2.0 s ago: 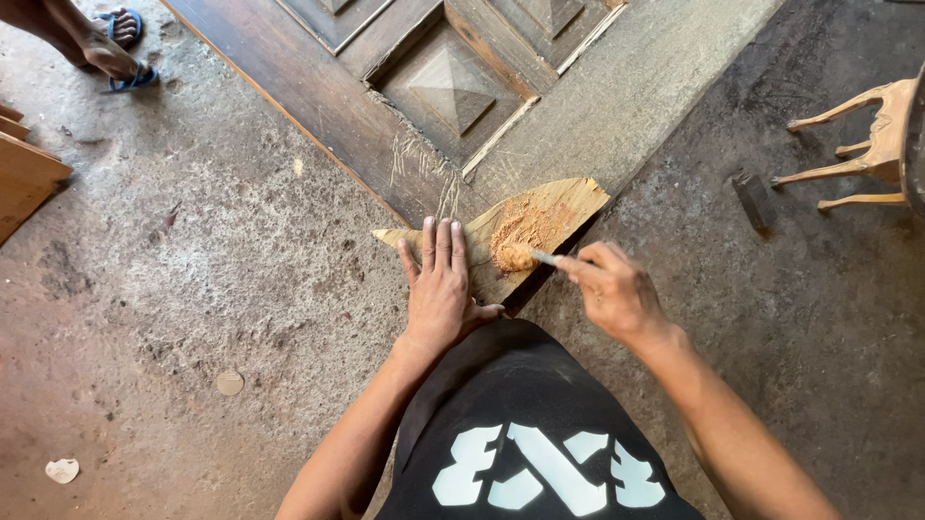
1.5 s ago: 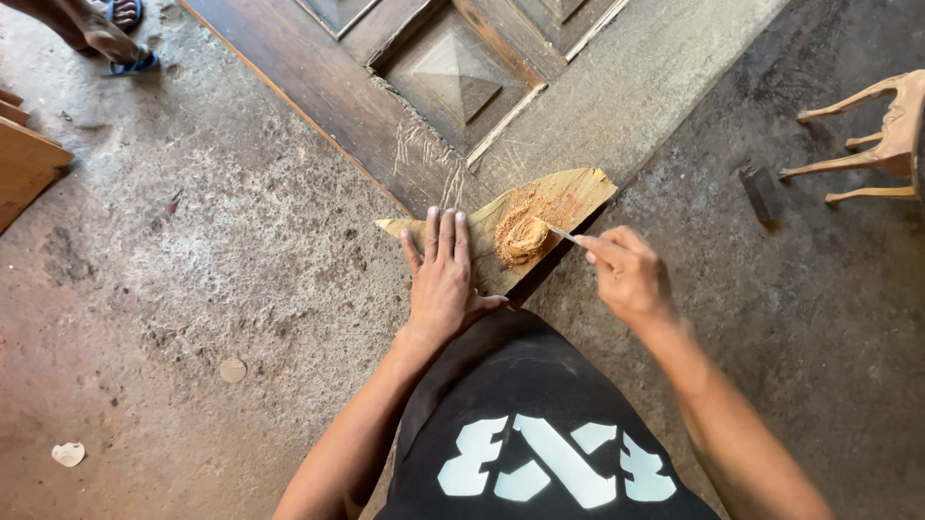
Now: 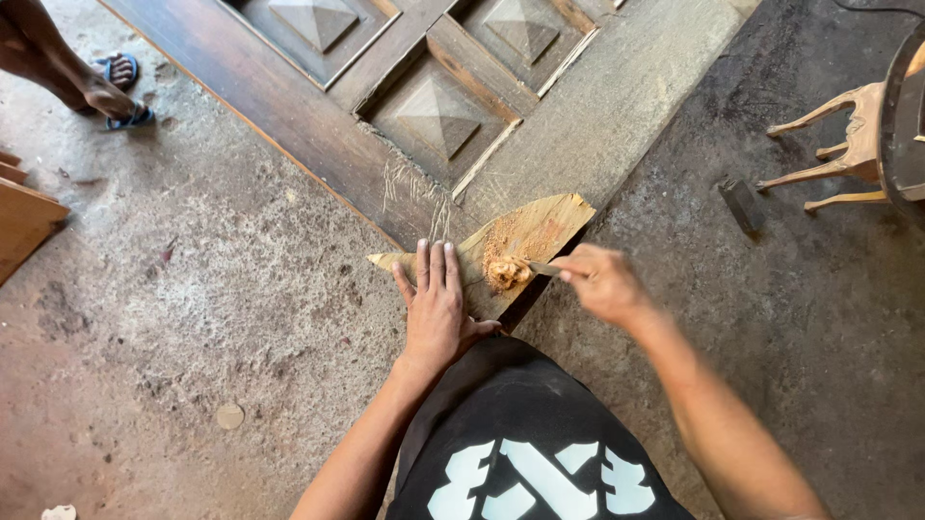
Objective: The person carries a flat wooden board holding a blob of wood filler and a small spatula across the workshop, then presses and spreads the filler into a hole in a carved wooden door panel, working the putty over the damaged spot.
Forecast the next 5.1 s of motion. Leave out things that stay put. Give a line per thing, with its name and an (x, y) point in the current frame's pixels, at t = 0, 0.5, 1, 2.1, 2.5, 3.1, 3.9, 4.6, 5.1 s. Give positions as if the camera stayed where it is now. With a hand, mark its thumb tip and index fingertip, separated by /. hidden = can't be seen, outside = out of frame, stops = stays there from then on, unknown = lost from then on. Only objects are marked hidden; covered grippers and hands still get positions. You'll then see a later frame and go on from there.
curved flat wooden board: (499, 254) (499, 252) (498, 252) (501, 253) (502, 254) (501, 254) (505, 255) (477, 229) (419, 204)
small metal spatula: (545, 269) (556, 250) (536, 291) (537, 282) (560, 261) (564, 245) (548, 282) (511, 262) (430, 241)
blob of tan wood filler: (507, 270) (508, 261) (507, 267) (508, 266) (514, 261) (509, 265) (519, 263) (484, 242) (417, 214)
left hand: (496, 332)/(443, 245) (497, 332)/(445, 245) (499, 333)/(446, 246) (501, 334)/(447, 248) (504, 332)/(449, 245) (505, 332)/(449, 243) (514, 336)/(456, 244) (461, 307)/(459, 202) (365, 268)/(395, 162)
right hand: (559, 261)/(545, 259) (578, 264)/(564, 255) (559, 307)/(548, 293) (561, 306)/(552, 295) (574, 275)/(568, 262) (584, 259)/(572, 259) (574, 302)/(565, 285) (534, 281)/(526, 263) (444, 273)/(442, 252)

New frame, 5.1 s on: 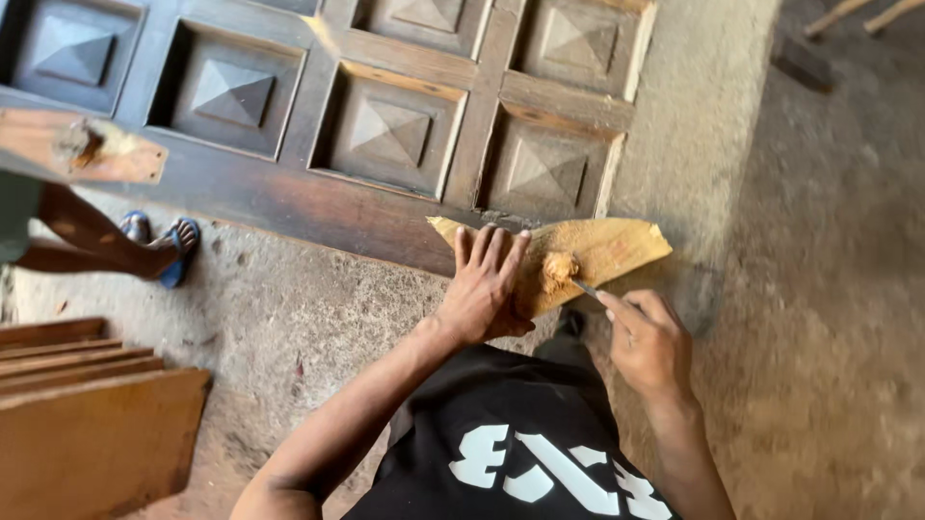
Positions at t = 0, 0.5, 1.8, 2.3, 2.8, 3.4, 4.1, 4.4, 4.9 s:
small metal spatula: (587, 287) (589, 304) (590, 298) (588, 301) (548, 319) (591, 289) (603, 271) (597, 300) (573, 310)
blob of tan wood filler: (559, 267) (550, 275) (551, 272) (551, 272) (535, 275) (547, 269) (552, 271) (557, 276) (547, 274)
left hand: (532, 335)/(518, 229) (518, 339)/(508, 231) (521, 330)/(510, 229) (520, 332)/(510, 231) (516, 332)/(507, 229) (512, 332)/(503, 228) (519, 334)/(508, 228) stops
right hand: (616, 312)/(605, 294) (605, 336)/(593, 319) (589, 343)/(584, 319) (587, 332)/(582, 312) (572, 338)/(570, 322) (605, 323)/(598, 307) (626, 296)/(614, 280) (608, 330)/(604, 316) (589, 329)/(588, 313)

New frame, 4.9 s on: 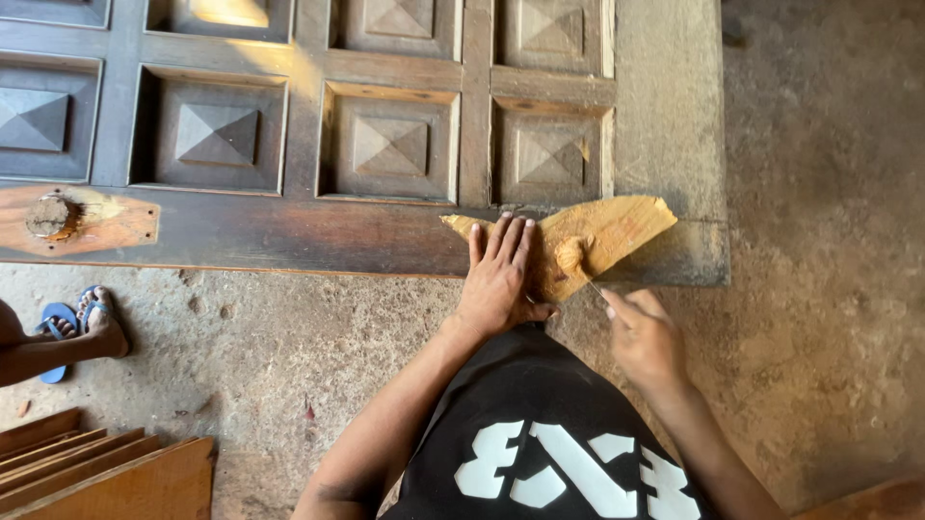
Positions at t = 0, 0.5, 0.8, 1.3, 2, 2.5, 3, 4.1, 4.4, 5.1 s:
curved flat wooden board: (569, 241) (570, 243) (568, 242) (565, 242) (562, 242) (565, 245) (563, 250) outside outside outside
small metal spatula: (596, 286) (616, 253) (614, 258) (604, 281) (615, 253) (630, 260) (685, 255) (412, 211) (278, 195) (152, 132)
blob of tan wood filler: (571, 254) (579, 247) (576, 248) (571, 251) (570, 251) (570, 252) (573, 252) outside outside outside
left hand: (552, 318)/(525, 220) (550, 317)/(526, 220) (552, 319)/(525, 221) (549, 317)/(522, 220) (548, 318)/(522, 220) (546, 328)/(518, 215) (536, 293)/(492, 239) outside outside outside
right hand: (616, 300)/(610, 285) (637, 289)/(629, 268) (628, 295)/(621, 275) (623, 310)/(609, 298) (637, 275)/(627, 264) (641, 279)/(647, 245) (699, 283)/(706, 260) (424, 222)/(419, 204) (297, 213)/(305, 212) (146, 148)/(150, 144)

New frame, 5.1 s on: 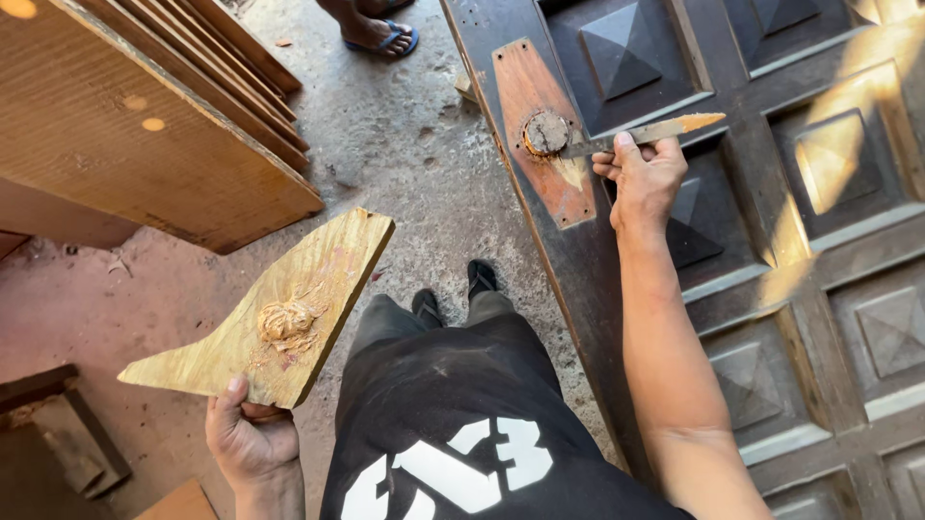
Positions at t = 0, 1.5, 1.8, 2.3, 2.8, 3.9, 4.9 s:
curved flat wooden board: (279, 325) (326, 236) (323, 243) (321, 240) (377, 205) (393, 212) (384, 212)
small metal spatula: (643, 134) (628, 123) (670, 137) (528, 194) (537, 200) (532, 221) (589, 187)
blob of tan wood filler: (286, 322) (341, 236) (338, 241) (334, 236) (388, 203) (413, 207) (403, 208)
left hand: (236, 383)/(231, 370) (293, 293)/(276, 270) (291, 296)/(274, 277) (282, 290)/(271, 274) (334, 259)/(316, 240) (360, 262)/(329, 236) (349, 264)/(324, 246)
right hand: (624, 134)/(628, 135) (615, 123)/(618, 140) (652, 164)/(646, 156) (545, 201)/(559, 168) (574, 217)/(565, 200) (565, 237)/(553, 221) (617, 217)/(607, 197)

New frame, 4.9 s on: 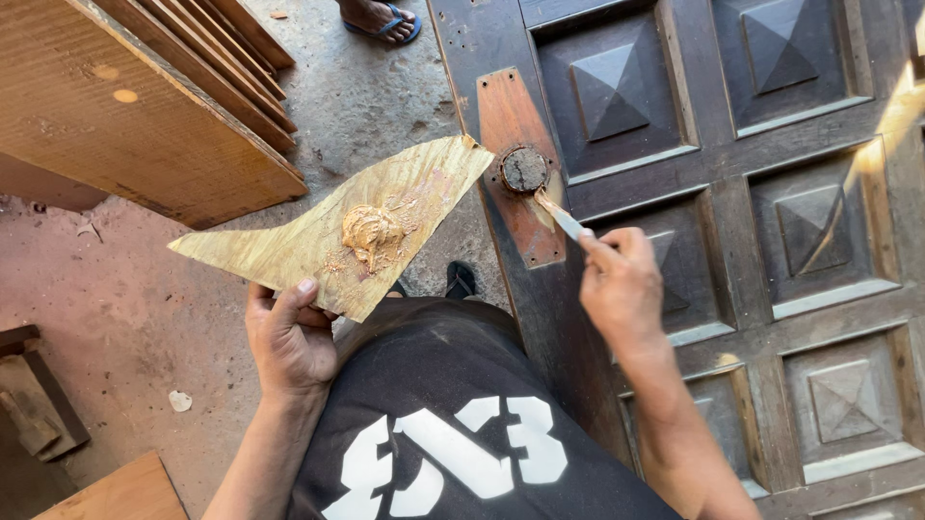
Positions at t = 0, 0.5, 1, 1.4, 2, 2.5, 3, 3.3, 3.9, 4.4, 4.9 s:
curved flat wooden board: (351, 231) (359, 237) (353, 245) (352, 245) (358, 234) (355, 232) (358, 234) (357, 229) (378, 225) (388, 229) (347, 221)
small metal spatula: (567, 222) (572, 192) (572, 188) (578, 194) (562, 200) (559, 189) (554, 193) (540, 224) (538, 238) (434, 264) (577, 220)
blob of tan wood filler: (370, 231) (378, 233) (372, 240) (371, 240) (374, 232) (370, 232) (375, 236) (375, 229) (397, 224) (412, 226) (362, 221)
left hand: (307, 285)/(285, 261) (314, 288)/(294, 257) (313, 297)/(288, 266) (309, 300)/(286, 265) (311, 286)/(287, 253) (306, 287)/(284, 258) (310, 288)/(288, 262) (311, 285)/(287, 254) (332, 271)/(309, 238) (347, 276)/(321, 238) (298, 279)/(273, 248)
right hand: (590, 256)/(582, 235) (623, 202)/(592, 188) (625, 183)/(594, 179) (628, 202)/(603, 193) (576, 242)/(574, 216) (576, 228)/(569, 202) (566, 238)/(563, 210) (540, 268)/(543, 237) (557, 274)/(548, 240) (483, 287)/(455, 263) (598, 249)/(593, 227)

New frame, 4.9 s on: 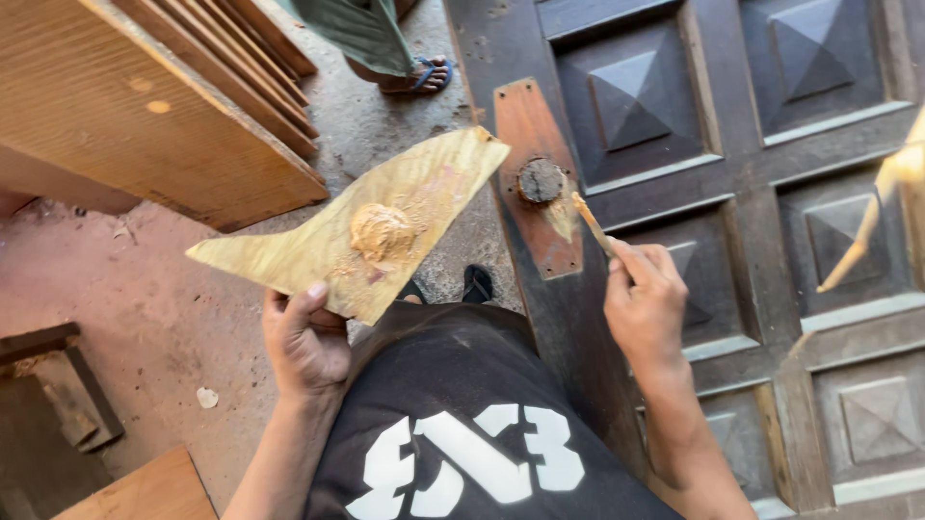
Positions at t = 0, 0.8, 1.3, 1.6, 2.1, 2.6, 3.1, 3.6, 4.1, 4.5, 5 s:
curved flat wooden board: (366, 231) (366, 232) (372, 234) (366, 236) (362, 248) (359, 250) (366, 250) (389, 255) (385, 255) (365, 238) (347, 203)
small metal spatula: (596, 230) (590, 212) (565, 233) (592, 193) (580, 182) (579, 186) (580, 196) (558, 200) (453, 271) (444, 285) (589, 159)
blob of tan wood filler: (380, 231) (383, 231) (387, 235) (382, 238) (379, 246) (376, 249) (384, 247) (413, 253) (406, 251) (388, 240) (371, 201)
left hand: (318, 289)/(295, 258) (319, 284)/(298, 259) (324, 288)/(302, 266) (320, 296)/(299, 267) (321, 304)/(297, 277) (316, 311)/(292, 287) (323, 310)/(301, 284) (349, 312)/(320, 271) (340, 307)/(314, 265) (315, 277)/(299, 240) (298, 248)/(278, 212)
right hand: (616, 260)/(611, 237) (603, 249)/(602, 223) (575, 272)/(571, 247) (621, 227)/(611, 204) (611, 206)/(593, 187) (609, 219)/(591, 196) (613, 227)/(601, 207) (608, 211)/(590, 197) (504, 282)/(474, 265) (489, 282)/(470, 272) (630, 164)/(612, 152)

